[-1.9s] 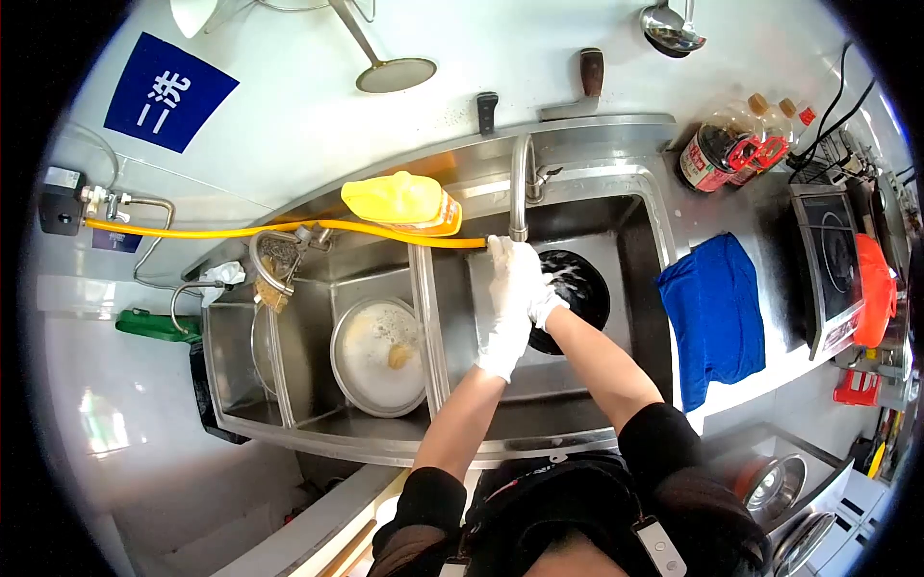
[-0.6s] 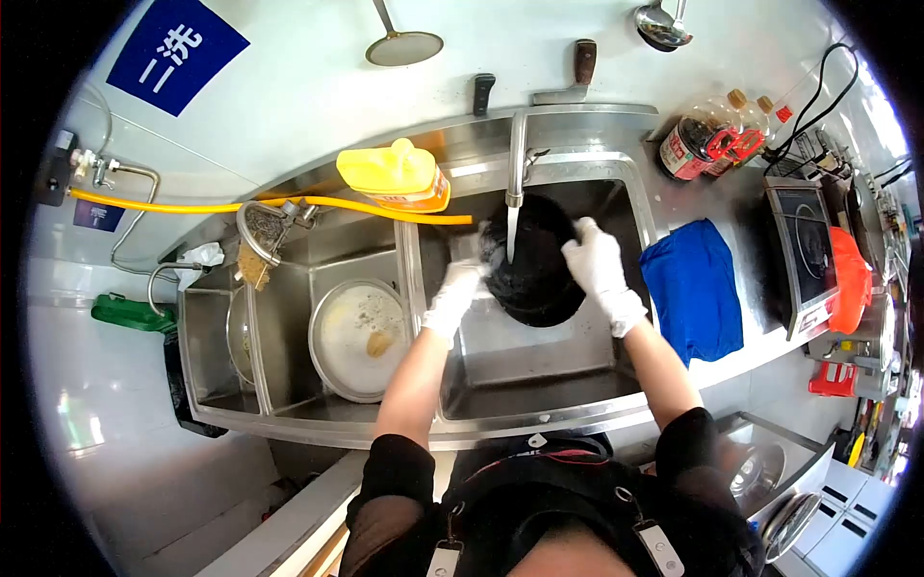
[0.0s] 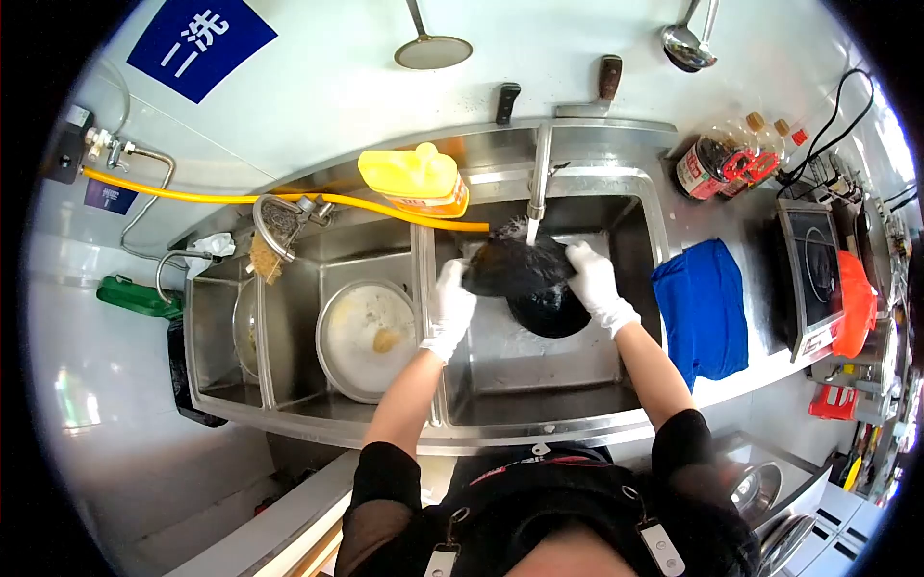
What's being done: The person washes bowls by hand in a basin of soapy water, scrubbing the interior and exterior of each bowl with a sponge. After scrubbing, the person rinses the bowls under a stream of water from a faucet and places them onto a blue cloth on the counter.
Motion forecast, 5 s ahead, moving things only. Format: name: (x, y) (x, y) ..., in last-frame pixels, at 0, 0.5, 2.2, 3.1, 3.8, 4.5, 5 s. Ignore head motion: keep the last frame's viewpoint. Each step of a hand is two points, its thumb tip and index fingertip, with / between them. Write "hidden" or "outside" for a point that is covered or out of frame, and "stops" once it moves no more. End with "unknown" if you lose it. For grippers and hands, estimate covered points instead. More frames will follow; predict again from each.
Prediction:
large black bowl: (518, 268) (527, 275) (732, 292) (732, 292) (732, 292) hidden hidden
large black bowl: (552, 307) (552, 307) (550, 279) (535, 251) (566, 283) (738, 280) (742, 283)
large black bowl: hidden hidden (554, 311) (554, 311) (559, 303) (564, 294) (520, 257)
left hand: (467, 276)/(467, 265) (517, 294)/(504, 272) (498, 295)/(504, 272) (479, 259)/(490, 231) (508, 299)/(498, 308) (522, 277)/(517, 275) (463, 268)/(469, 262)
right hand: (569, 271)/(570, 260) (581, 278)/(580, 265) (585, 273)/(571, 271) (555, 285)/(549, 275) (599, 303)/(597, 307) (743, 322)/(749, 315) (765, 326)/(770, 330)

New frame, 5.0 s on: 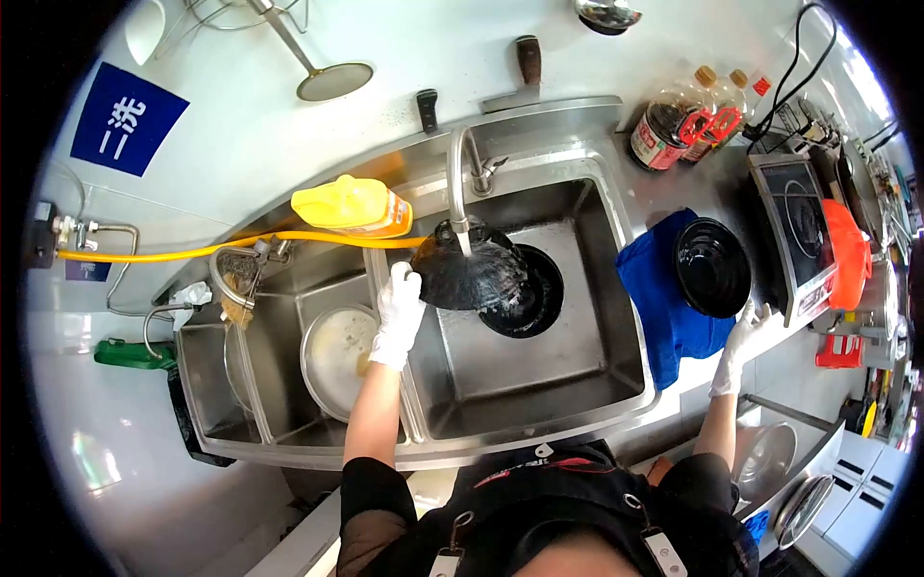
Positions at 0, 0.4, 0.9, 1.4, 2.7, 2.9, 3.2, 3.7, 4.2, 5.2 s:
large black bowl: (466, 267) (464, 272) (467, 279) (458, 287) (678, 271) (719, 260) stops
small black bowl: hidden hidden hidden hidden (513, 291) (513, 293) (486, 303) (479, 297) (490, 306) (690, 351)
left hand: (411, 288)/(415, 281) (410, 295)/(411, 290) (434, 298)/(432, 292) (413, 295)/(421, 288) (506, 299)/(497, 306) (492, 306)/(492, 310) (462, 310)/(459, 315) (446, 283)/(447, 277) (448, 291)/(450, 302) (485, 297)/(481, 302)
right hand: (747, 298)/(754, 301) (555, 299)/(565, 256) (516, 269)/(492, 242) (512, 267)/(493, 247) (719, 305)/(726, 286) (741, 299)/(740, 292) (752, 296)/(761, 297) (542, 330)/(554, 282) (516, 305)/(517, 305) (684, 368)/(693, 361)

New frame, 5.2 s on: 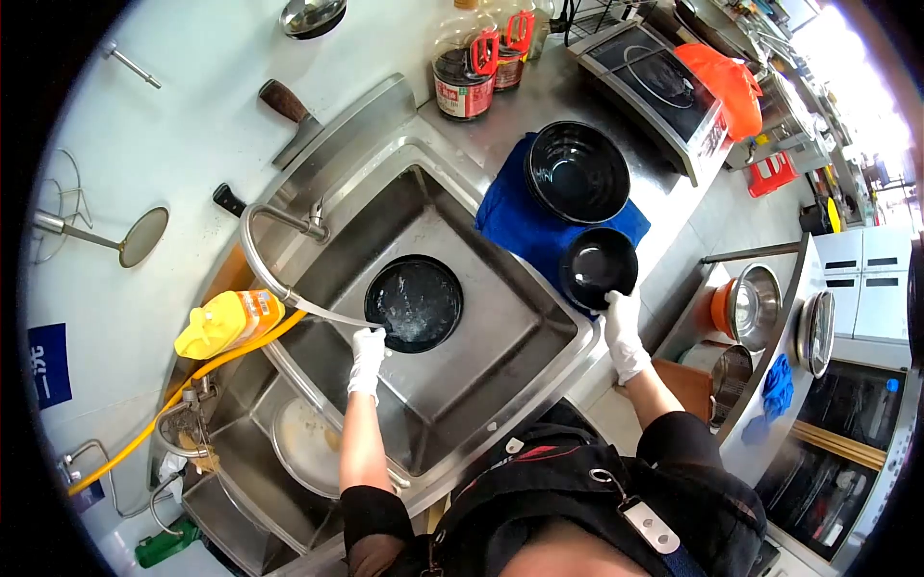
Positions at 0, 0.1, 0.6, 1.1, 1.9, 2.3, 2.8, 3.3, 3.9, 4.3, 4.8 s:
small black bowl: (599, 268) (614, 259) (633, 248) stops
large black bowl: (413, 303) (413, 304) (375, 314) (347, 334) (373, 323) (369, 332) (429, 328) (572, 160) (575, 168) stops
large black bowl: hidden hidden (421, 313) (421, 313) hidden hidden (394, 306) (402, 309) (349, 314) (349, 334) (370, 350)
left hand: (384, 328)/(384, 334) (378, 325)/(378, 331) (340, 350)/(332, 334) (315, 373)/(305, 355) (359, 359)/(357, 357) (350, 364)/(349, 353) (390, 334)/(381, 342) (366, 333)/(359, 326) (317, 356)/(314, 349) (331, 368)/(330, 366) (326, 363)/(325, 364)
right hand: (604, 287)/(610, 274) (602, 293)/(610, 289) (623, 280)/(626, 281) (682, 266)/(682, 267) (400, 287)/(403, 284) (405, 316)/(409, 314) (480, 304)/(448, 288) (607, 189)/(608, 191) (577, 197)/(582, 176) (373, 308)/(347, 290) (401, 329)/(405, 329)

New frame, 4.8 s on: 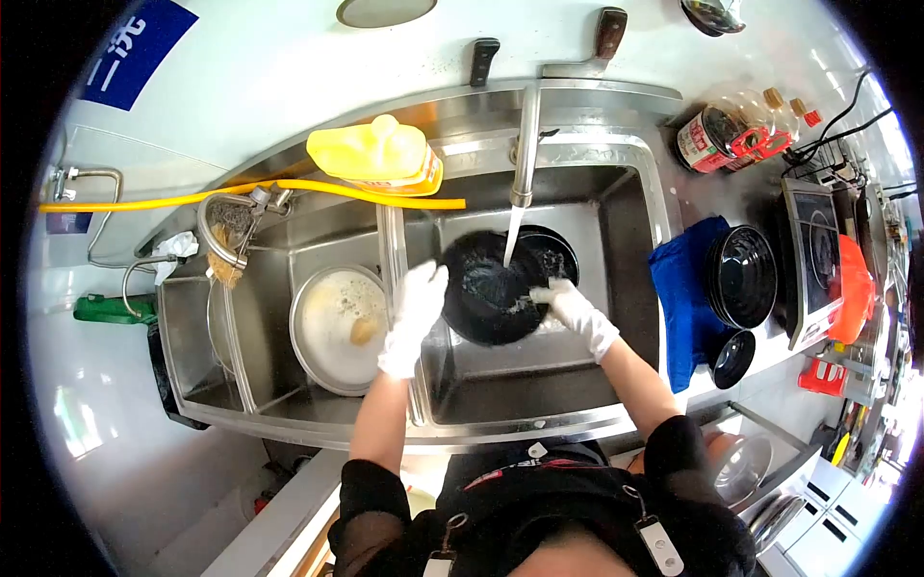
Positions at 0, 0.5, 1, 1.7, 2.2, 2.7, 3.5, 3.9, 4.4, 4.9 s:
large black bowl: (494, 287) (549, 263) (651, 309) (749, 276) (750, 276) (750, 276) (750, 276) hidden hidden hidden
large black bowl: (552, 257) (548, 266) (544, 274) (503, 251) (509, 264) (500, 284) (662, 289) (760, 275) stops
large black bowl: hidden hidden hidden (566, 298) (566, 298) (566, 298) (552, 276) (548, 275) (515, 243) (520, 266)
left hand: (450, 270)/(443, 269) (487, 273)/(479, 278) (510, 273)/(504, 273) (441, 261)/(441, 245) (453, 277)/(453, 269) (454, 274)/(450, 270) (507, 275)/(503, 275) (474, 275)/(479, 261) (451, 268)/(451, 259) (477, 279)/(474, 283)
right hand: (537, 291)/(536, 292) (602, 271)/(606, 262) (701, 322)/(702, 301) (778, 312)/(785, 316) (560, 263)/(564, 230) (546, 291)/(543, 286) (720, 319)/(724, 299) (772, 313)/(777, 316) (666, 287)/(677, 260) (561, 251)/(567, 254)

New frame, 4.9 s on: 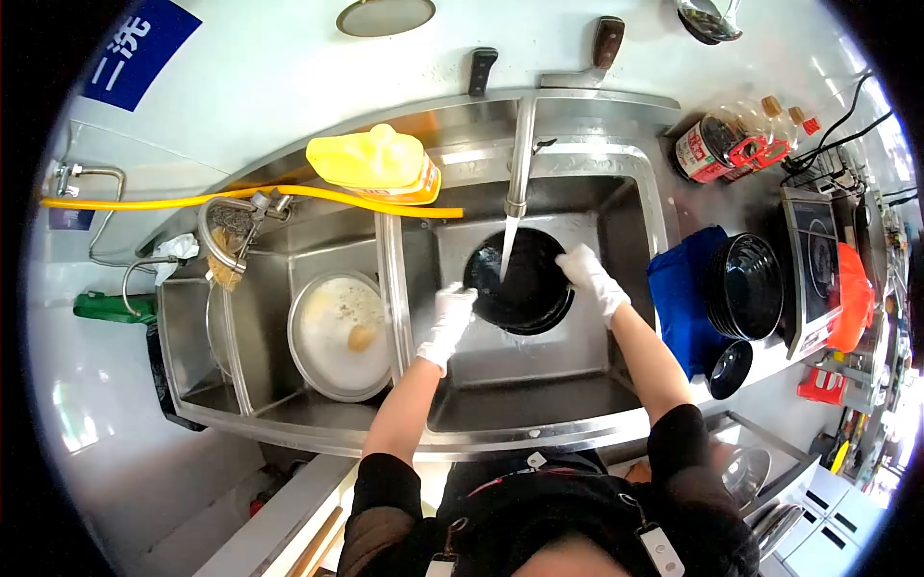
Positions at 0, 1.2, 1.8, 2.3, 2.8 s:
large black bowl: (517, 276) (726, 284) (753, 286) stops
large black bowl: hidden (536, 286) (516, 280) (504, 267) (517, 312)
left hand: (474, 288)/(471, 292) (501, 283)/(494, 285) (459, 279)/(459, 265) (447, 283)/(447, 273) (472, 302)/(462, 310)
right hand: (558, 261)/(564, 264) (761, 326)/(770, 314) (786, 331)/(796, 329) (554, 273)/(557, 236) (551, 305)/(550, 307)

